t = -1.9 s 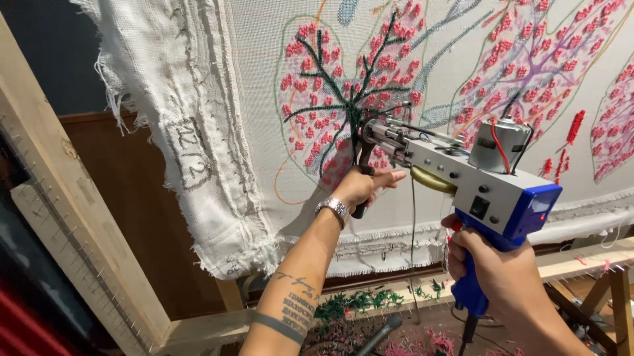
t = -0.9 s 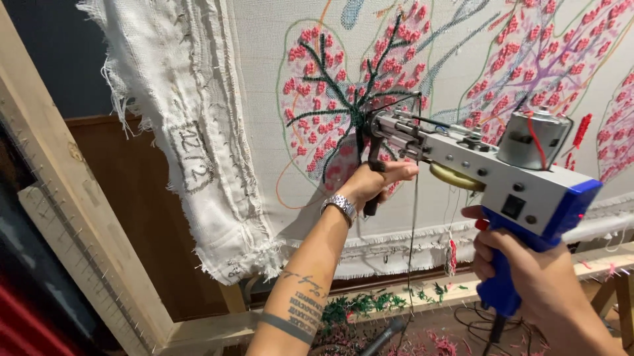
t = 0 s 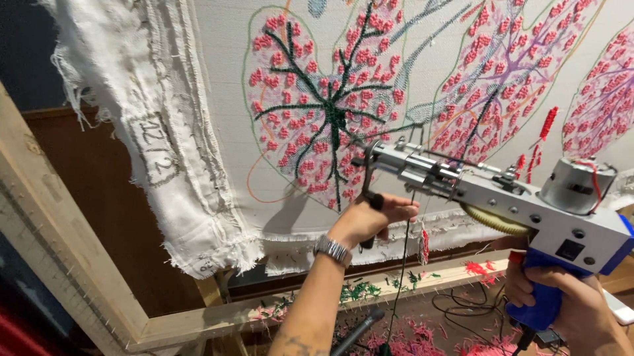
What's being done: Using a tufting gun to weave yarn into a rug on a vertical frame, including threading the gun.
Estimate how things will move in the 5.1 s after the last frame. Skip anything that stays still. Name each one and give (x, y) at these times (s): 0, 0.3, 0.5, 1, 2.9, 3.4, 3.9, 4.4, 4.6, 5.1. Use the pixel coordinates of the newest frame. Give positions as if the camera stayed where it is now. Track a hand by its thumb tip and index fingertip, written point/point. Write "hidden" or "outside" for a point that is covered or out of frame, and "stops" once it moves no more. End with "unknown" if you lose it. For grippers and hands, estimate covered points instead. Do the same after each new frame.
silver and blue tufting gun: (500, 203) (486, 219) (487, 217) (479, 190) (471, 245) (481, 247) (484, 247) (483, 212) (506, 183) (500, 180)
dark green yarn strand: (404, 257) (388, 275) (386, 271) (382, 256) hidden hidden hidden hidden hidden hidden
left hand: (406, 220)/(415, 203) (398, 227)/(407, 231) (390, 222)/(405, 225) (380, 205)/(354, 192) (371, 228)/(368, 240) (379, 230)/(377, 247) (383, 232)/(381, 247) (374, 217)/(348, 214) (387, 226)/(366, 218) (464, 291)/(469, 283)
right hand: (535, 274)/(508, 257) (531, 277)/(509, 262) (536, 277)/(505, 260) (512, 251)/(482, 240) (480, 251)/(474, 233) unknown

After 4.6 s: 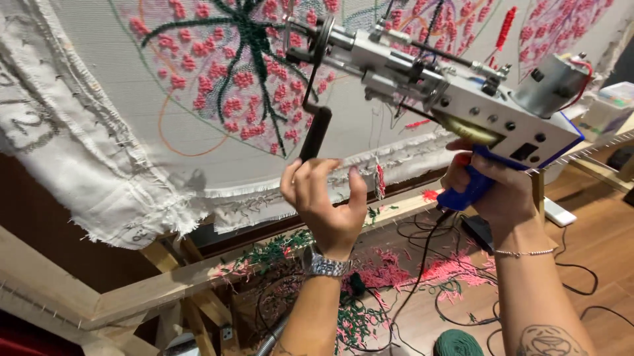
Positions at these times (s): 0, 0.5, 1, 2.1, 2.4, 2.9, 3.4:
silver and blue tufting gun: (471, 104) (465, 101) (440, 125) (425, 163) (433, 160) stops
left hand: (349, 168)/(325, 162) (432, 220)/(435, 212) (450, 230)/(445, 224) (458, 226)/(451, 216) (459, 227)/(454, 222) stops
right hand: (477, 165)/(455, 148) (473, 154)/(449, 151) (465, 172)/(450, 168) (459, 196)/(449, 189) (466, 193)/(455, 185) stops

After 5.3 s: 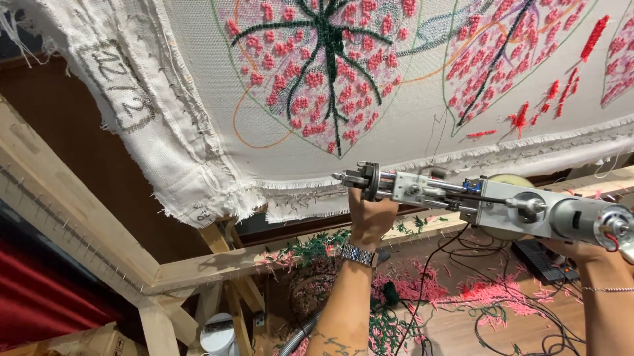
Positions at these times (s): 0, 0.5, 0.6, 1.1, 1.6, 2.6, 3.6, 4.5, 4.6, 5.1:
silver and blue tufting gun: (505, 208) (508, 209) (508, 209) (510, 215) (445, 218) (304, 273) (313, 300) (294, 320) (307, 318) (322, 312)
small dark green yarn ball: (390, 293) (390, 293) (390, 293) (390, 293) (390, 293) (392, 302) (405, 174) (604, 228) (617, 231) (543, 306)
dark green yarn strand: hidden hidden hidden hidden hidden hidden (373, 186) (489, 210) (475, 211) (396, 222)
left hand: (400, 183)/(391, 183) (394, 188)/(391, 186) (400, 186)/(389, 182) (403, 190)/(397, 189) (347, 168)/(355, 186) (341, 198)/(336, 221) (366, 196)/(377, 182) (341, 202)/(351, 210) (350, 202)/(357, 210) (369, 199)/(376, 209)

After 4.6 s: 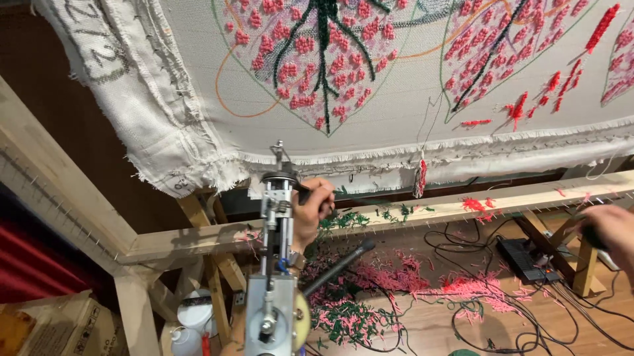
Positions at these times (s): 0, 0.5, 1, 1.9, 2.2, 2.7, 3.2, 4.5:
silver and blue tufting gun: (271, 300) (287, 295) (311, 287) (308, 292) (324, 292) (326, 292) (343, 293) (345, 283)
small dark green yarn ball: (593, 235) (515, 305) (467, 335) stops
dark green yarn strand: (456, 206) (371, 208) (382, 204) (387, 222) (377, 222) (403, 223) (413, 243) (423, 226)
left hand: (327, 186)/(333, 195) (346, 183)/(352, 194) (367, 183)/(376, 191) (363, 184)/(370, 198) (369, 187)/(372, 206) (368, 187)/(371, 208) (372, 186)/(370, 204) (360, 180)/(354, 190)
right hand: (596, 211)/(588, 213) (507, 284)/(499, 277) (389, 213)/(385, 213) (427, 192)/(420, 185) (381, 208)/(373, 206) (420, 187)/(418, 197) (390, 206)/(387, 213) (430, 168)/(418, 168)

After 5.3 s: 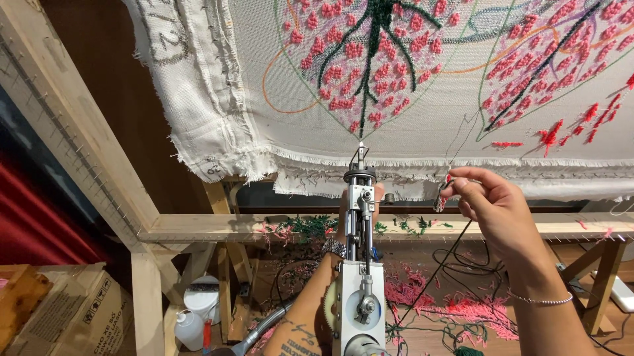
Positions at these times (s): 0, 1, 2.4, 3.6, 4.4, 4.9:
silver and blue tufting gun: (362, 285) (412, 269) (405, 264) (413, 278) (393, 300) (392, 294)
dark green yarn strand: (458, 239) (452, 226) (449, 242) (455, 262) (440, 251) (425, 252)
left hand: (379, 186)/(374, 197) (371, 164)/(366, 178) (353, 160)/(356, 168) (371, 178)/(377, 178) (431, 195)/(445, 195) (420, 185)/(440, 190)
right hand: (460, 181)/(448, 175) (462, 180)/(454, 172) (434, 190)/(433, 180) (445, 197)/(445, 193) (449, 178)/(444, 177) (480, 126)/(488, 121)

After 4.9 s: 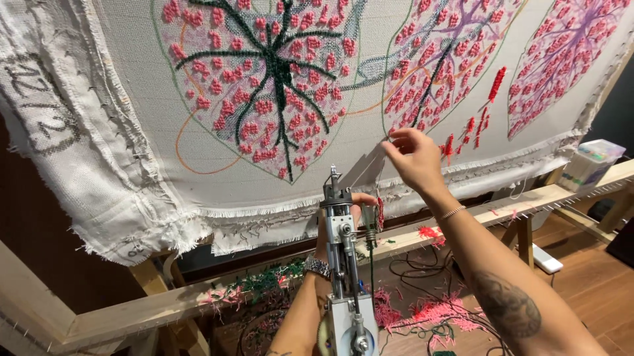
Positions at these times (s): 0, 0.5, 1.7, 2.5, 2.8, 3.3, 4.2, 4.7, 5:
silver and blue tufting gun: (352, 311) (350, 315) (360, 313) (353, 301) (352, 297) (335, 296) (338, 300) (342, 304) (348, 303)
wire threader with red tassel: (379, 211) (350, 188) (323, 187) (310, 182) (299, 182) (266, 209) (265, 196) (264, 206) (269, 209)
dark green yarn strand: (371, 262) (374, 254) (381, 253) (371, 244) (365, 239) (345, 234) (350, 231) (348, 235) (354, 233)
left hand: (353, 202)/(371, 202) (338, 190)/(361, 188) (347, 192)/(368, 196) (339, 192)/(359, 195) (337, 193)/(355, 193) (325, 187)/(340, 186) (311, 186)/(338, 177) (300, 190)/(338, 182) (335, 195)/(338, 194)
right hand: (388, 140)/(393, 134) (347, 171)/(345, 164) (344, 177)/(332, 175) (333, 182)/(323, 175) (336, 182)/(326, 177) (353, 158)/(340, 141) (353, 195)/(349, 178) (344, 184)/(344, 171) (334, 177)/(335, 162)

